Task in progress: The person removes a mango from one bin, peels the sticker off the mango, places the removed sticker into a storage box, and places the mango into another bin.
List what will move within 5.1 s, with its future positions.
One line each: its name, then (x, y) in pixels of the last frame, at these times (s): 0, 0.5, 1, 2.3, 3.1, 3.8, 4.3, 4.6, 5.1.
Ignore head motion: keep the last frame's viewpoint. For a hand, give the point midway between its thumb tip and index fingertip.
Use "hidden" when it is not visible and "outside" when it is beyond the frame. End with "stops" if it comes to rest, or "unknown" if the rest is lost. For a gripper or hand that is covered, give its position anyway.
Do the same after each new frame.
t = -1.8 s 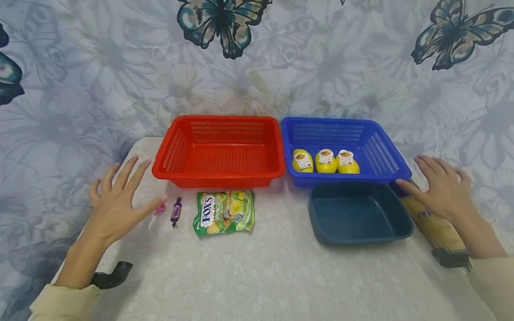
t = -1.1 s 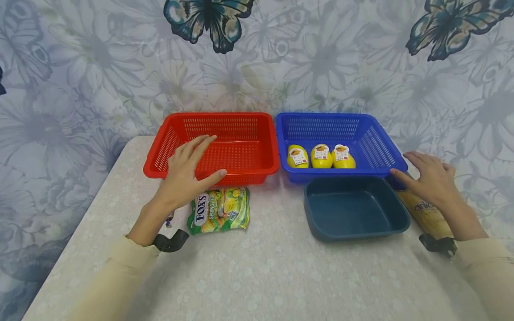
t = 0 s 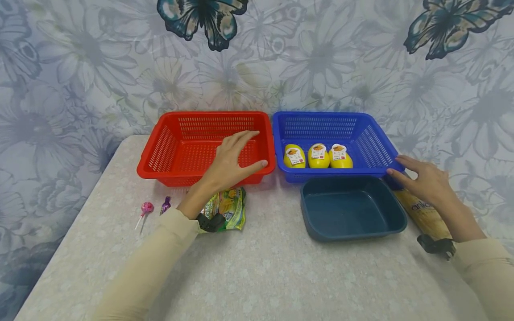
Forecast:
yellow mango: (341, 160) (341, 160) (341, 160) (341, 160) (341, 160) (341, 160) (346, 158) (344, 154) (345, 149)
white fruit label sticker: (338, 152) (338, 152) (338, 152) (338, 152) (338, 152) (338, 152) (344, 149) (342, 144) (342, 138)
left hand: (256, 148) (273, 145) (290, 142) (326, 143) (334, 148) (335, 155) (338, 153) (337, 148) (338, 143)

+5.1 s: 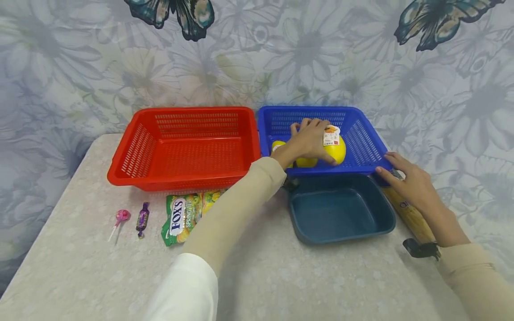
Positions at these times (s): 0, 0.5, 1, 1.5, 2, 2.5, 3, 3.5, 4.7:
yellow mango: (334, 148) (323, 150) (313, 156) (302, 168) (283, 185) (268, 203) (258, 225) (250, 240) (243, 251)
white fruit label sticker: (331, 136) (320, 136) (311, 143) (299, 155) (280, 173) (265, 192) (255, 214) (246, 229) (239, 241)
left hand: (327, 141) (317, 142) (309, 151) (297, 163) (278, 181) (264, 199) (254, 220) (244, 234) (238, 246)
right hand: (375, 162) (374, 161) (374, 161) (374, 162) (374, 163) (374, 162) (375, 161) (374, 161) (312, 176)

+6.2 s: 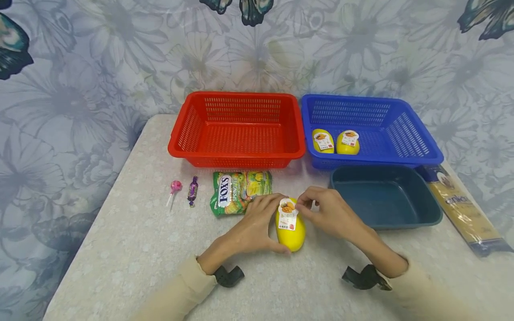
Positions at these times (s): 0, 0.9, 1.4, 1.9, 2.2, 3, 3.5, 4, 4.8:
white fruit label sticker: (288, 214) (317, 200) (342, 190) (357, 192) (353, 197) (350, 192) stops
right hand: (290, 208) (322, 197) (348, 189) (362, 190) (356, 193) (351, 182) (325, 160) (310, 152) (294, 147)

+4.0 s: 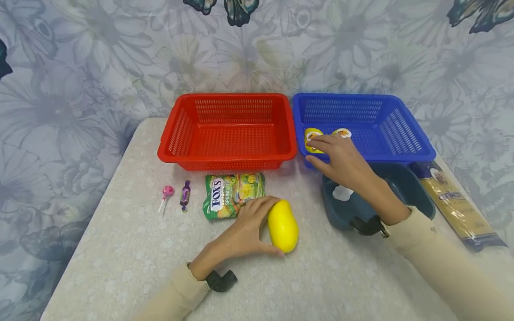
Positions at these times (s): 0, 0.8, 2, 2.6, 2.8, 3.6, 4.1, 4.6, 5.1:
yellow mango: (284, 226) (283, 227) (265, 176) (262, 145) (264, 138) (269, 115) (268, 120) (269, 131) (269, 129)
left hand: (275, 226) (276, 225) (257, 176) (254, 144) (256, 137) (262, 114) (261, 117) (261, 128) (261, 127)
right hand: (301, 154) (285, 148) stops

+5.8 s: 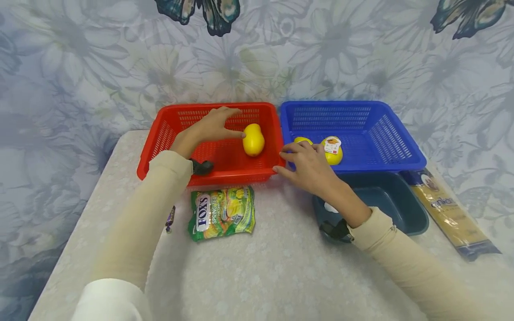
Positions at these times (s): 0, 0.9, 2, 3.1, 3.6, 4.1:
left hand: (236, 124) (197, 140) (148, 170) (141, 175) stops
right hand: (271, 163) (270, 164) (270, 164) (296, 159) (328, 158) (359, 155)

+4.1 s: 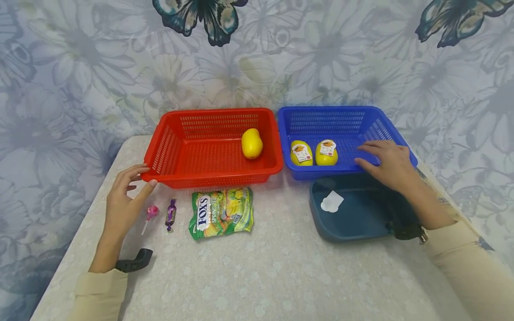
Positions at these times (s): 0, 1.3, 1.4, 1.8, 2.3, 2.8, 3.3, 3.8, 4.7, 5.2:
left hand: (146, 174) (146, 173) (146, 173) (146, 173) (165, 158) (207, 140) (243, 136) (271, 132) (310, 133) (317, 138)
right hand: (351, 155) (395, 155) (397, 155) (404, 158) stops

